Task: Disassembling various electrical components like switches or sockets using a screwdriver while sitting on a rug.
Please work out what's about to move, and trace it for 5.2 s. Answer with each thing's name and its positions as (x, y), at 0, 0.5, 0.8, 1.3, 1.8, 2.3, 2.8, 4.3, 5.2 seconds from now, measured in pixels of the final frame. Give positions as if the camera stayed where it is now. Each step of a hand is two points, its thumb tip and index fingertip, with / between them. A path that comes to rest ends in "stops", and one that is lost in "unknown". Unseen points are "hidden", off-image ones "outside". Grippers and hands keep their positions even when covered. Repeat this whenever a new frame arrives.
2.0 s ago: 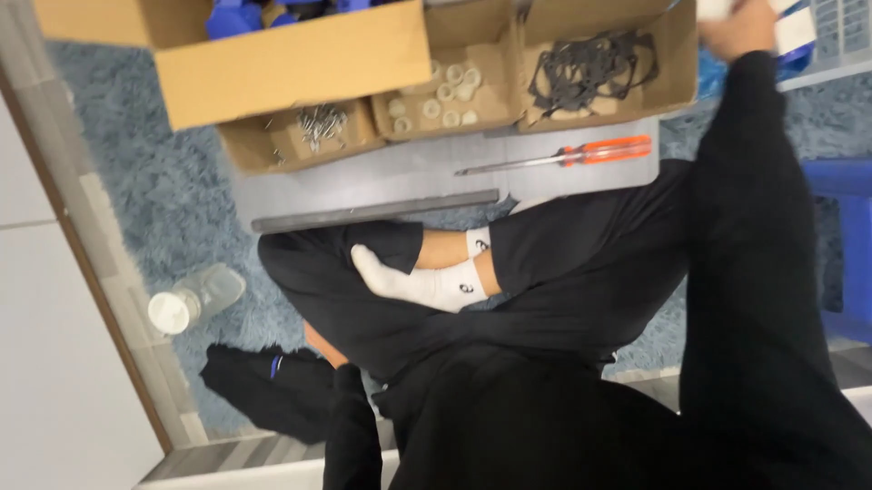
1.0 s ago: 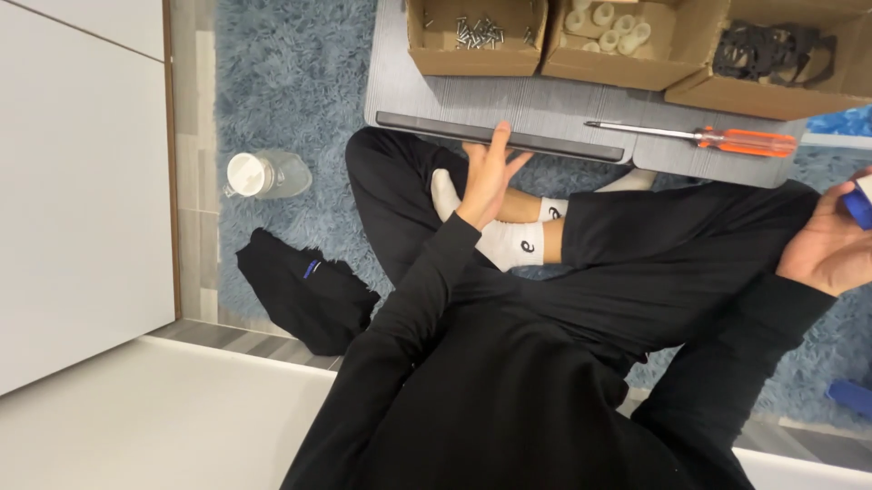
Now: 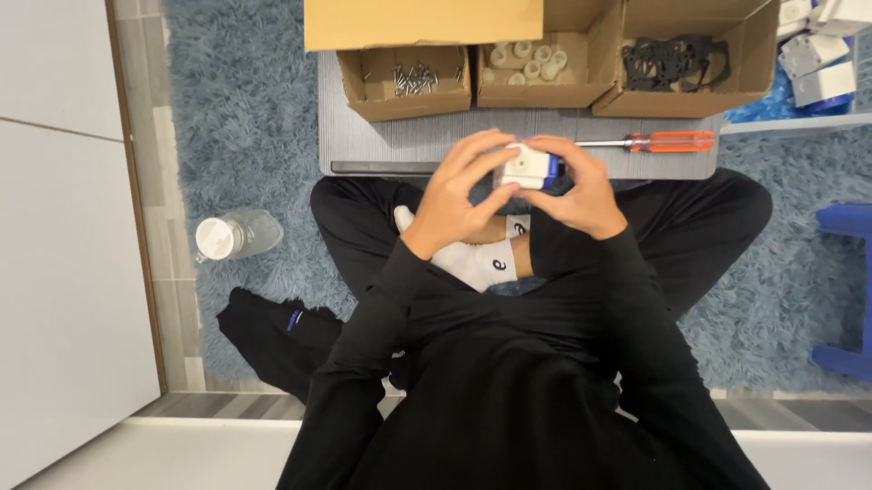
white round plastic threaded cap: (522, 163) (514, 163) (513, 163) (514, 163) (511, 162) hidden hidden (525, 76) hidden
left hand: (517, 184)/(519, 153) (522, 167)/(523, 153) (533, 175)/(512, 160) (530, 168)/(530, 149) (527, 168)/(539, 151) (514, 171)/(540, 158) (524, 180)/(542, 158) (532, 83)/(523, 73) (543, 175)/(542, 147)
right hand: (517, 195)/(533, 144) (513, 189)/(526, 143) (516, 189)/(528, 147) (513, 190)/(528, 148) (511, 190)/(528, 148) (511, 190)/(528, 147) (512, 188)/(529, 147) (510, 192)/(527, 145) (650, 154)/(665, 131)

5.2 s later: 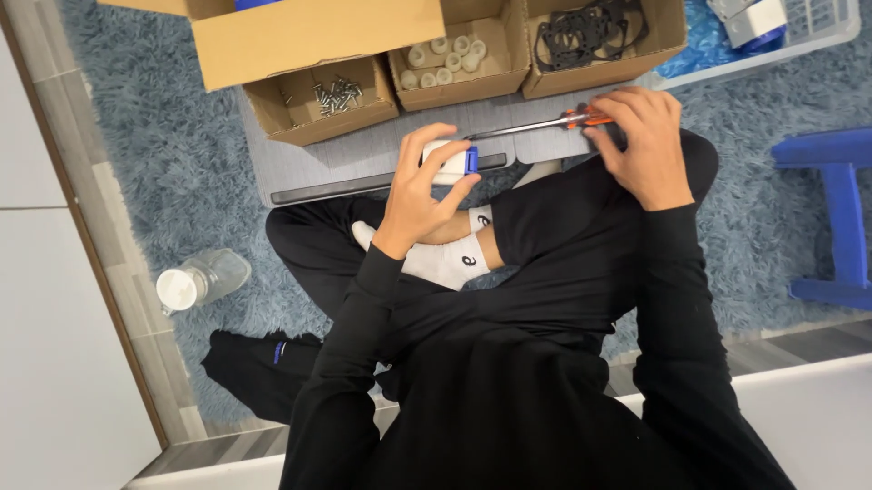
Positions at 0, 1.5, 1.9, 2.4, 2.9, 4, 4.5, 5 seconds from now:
orange-handled screwdriver: (563, 121) (577, 176) stops
right hand: (585, 130)/(594, 106) (622, 172)/(626, 166) (619, 191)/(630, 171) (616, 171)/(611, 178) (617, 180)/(614, 168) (616, 179)/(619, 173) (617, 169)/(611, 174) (629, 165)/(610, 170)

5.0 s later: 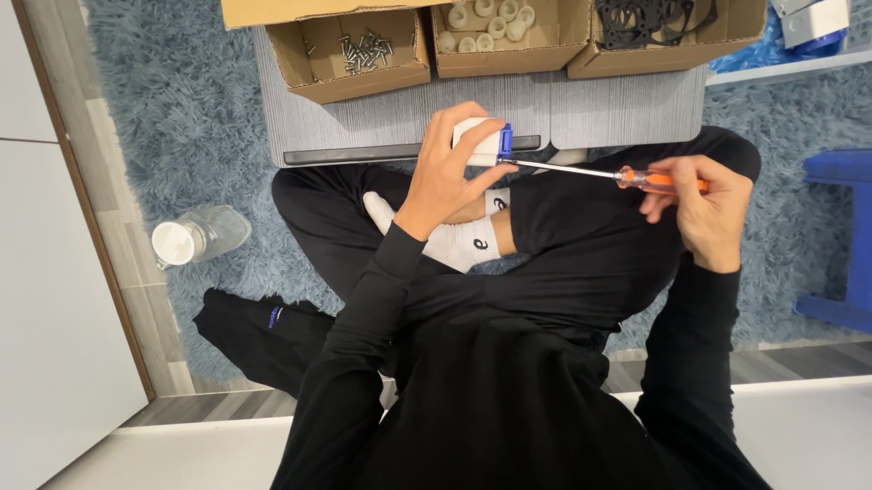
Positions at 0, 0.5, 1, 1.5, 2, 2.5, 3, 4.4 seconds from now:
white and blue electrical socket: (482, 142) (482, 142) (482, 143) (481, 142) (482, 143) (482, 142) (483, 141) (487, 124)
orange-handled screwdriver: (614, 176) (616, 174) (622, 175) (624, 174) (622, 177) (620, 175) (624, 175) (648, 160)
small metal screw: hidden hidden (506, 161) (507, 161) (507, 162) (505, 162) (507, 161) (464, 91)
left hand: (515, 162)/(502, 123) (515, 163)/(501, 124) (514, 163)/(501, 124) (495, 162)/(499, 124) (497, 161)/(496, 123) (496, 162)/(494, 123) (498, 160)/(496, 123) (463, 105)/(467, 99)
right hand: (675, 164)/(652, 167) (651, 187)/(662, 165) (651, 193)/(671, 174) (662, 182)/(673, 171) (674, 165)/(664, 171) (653, 190)/(667, 165) (654, 192)/(669, 178) (695, 175)/(693, 161)

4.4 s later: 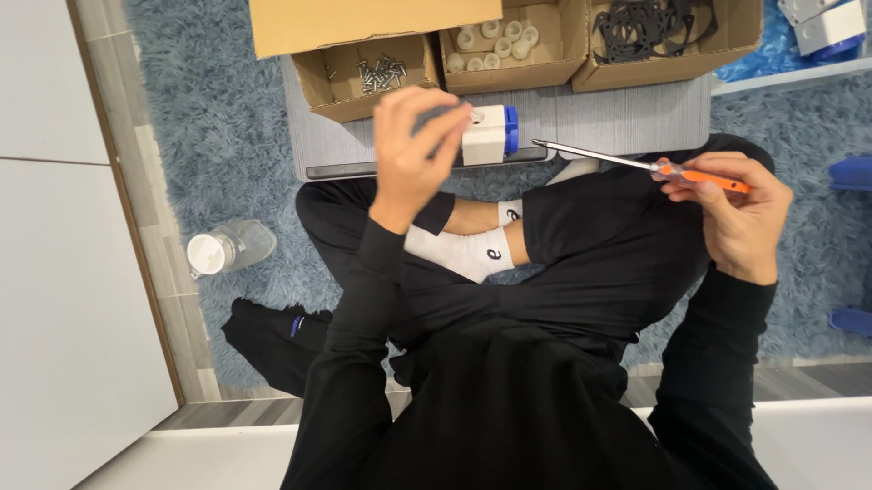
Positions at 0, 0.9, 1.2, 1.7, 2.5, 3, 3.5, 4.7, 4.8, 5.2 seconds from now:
orange-handled screwdriver: (650, 166) (652, 165) (644, 176) (627, 178) (618, 177) (618, 173) (612, 180) (613, 169) stops
left hand: (465, 118)/(468, 112) (495, 160)/(505, 117) (498, 172)/(502, 123) (494, 170)/(507, 140) (503, 166)/(508, 152) stops
right hand: (695, 179)/(695, 166) (719, 179)/(712, 167) (714, 182)/(704, 172) (693, 184)/(685, 173) (680, 173)/(667, 168) (663, 187)/(674, 175) (663, 163)/(657, 174) (648, 182)/(658, 156) (656, 168)/(651, 158) (656, 181)/(671, 165)

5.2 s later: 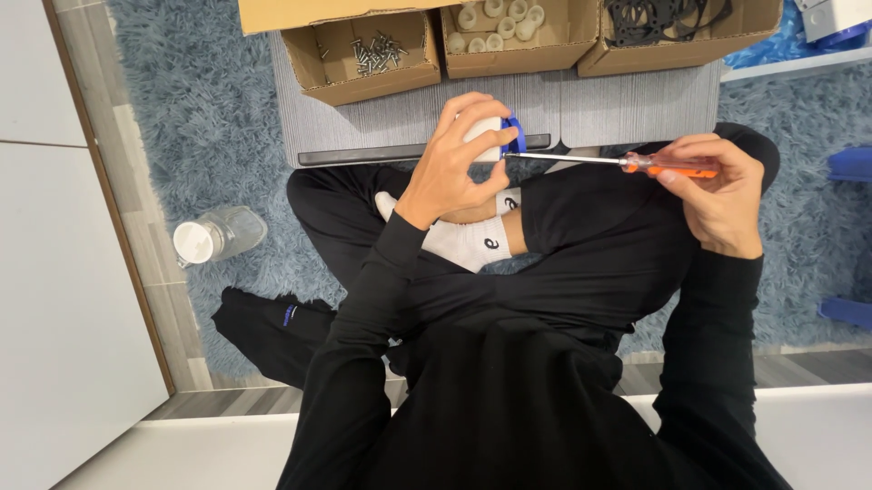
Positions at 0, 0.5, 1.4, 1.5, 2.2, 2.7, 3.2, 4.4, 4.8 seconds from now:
white and blue electrical socket: (492, 139) (494, 140) (493, 139) (493, 139) (489, 111) (484, 118) (484, 118) (483, 140) (483, 142)
orange-handled screwdriver: (619, 161) (619, 166) (627, 162) (630, 161) (641, 154) (661, 150) (671, 151) (628, 169) (623, 167)
small metal screw: (508, 155) (511, 155) (511, 154) (513, 153) (520, 137) (430, 73) hidden hidden hidden
left hand: (500, 156)/(513, 140) (499, 158)/(512, 142) (502, 153)/(512, 141) (505, 150)/(511, 139) (517, 139)/(515, 134) (439, 87)/(429, 85) (471, 125)/(445, 105) (493, 161)/(506, 131) (495, 162)/(499, 142)
right hand: (662, 173)/(678, 156) (672, 152)/(666, 151) (684, 166)/(689, 155) (688, 167)/(692, 158) (699, 168)/(704, 161) (720, 169)/(724, 161) (731, 174)/(735, 164) (710, 165)/(701, 163) (706, 162)/(697, 160)

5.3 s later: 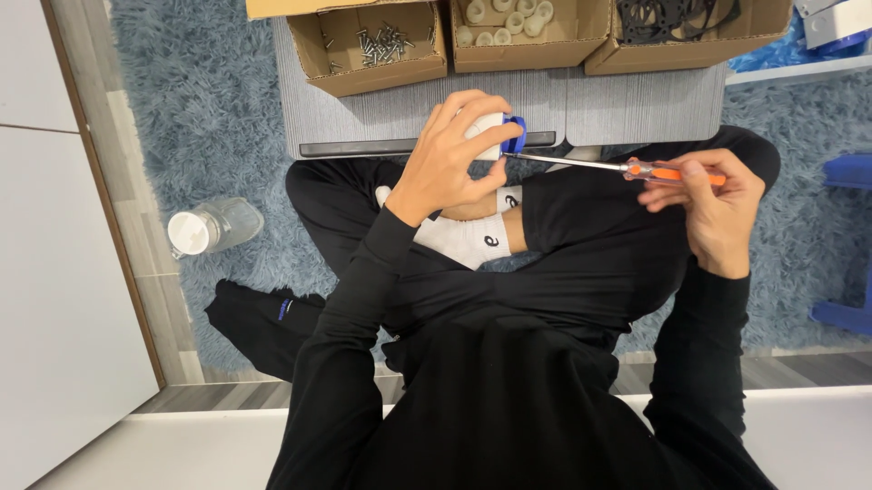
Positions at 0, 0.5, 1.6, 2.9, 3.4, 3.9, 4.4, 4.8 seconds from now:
right hand: (689, 155)/(676, 163) (674, 176)/(688, 165) (675, 156)/(651, 162) (664, 176)/(673, 154) (666, 173)/(675, 165) (675, 157)/(665, 165) (674, 157)/(658, 157) (663, 174)/(676, 162)

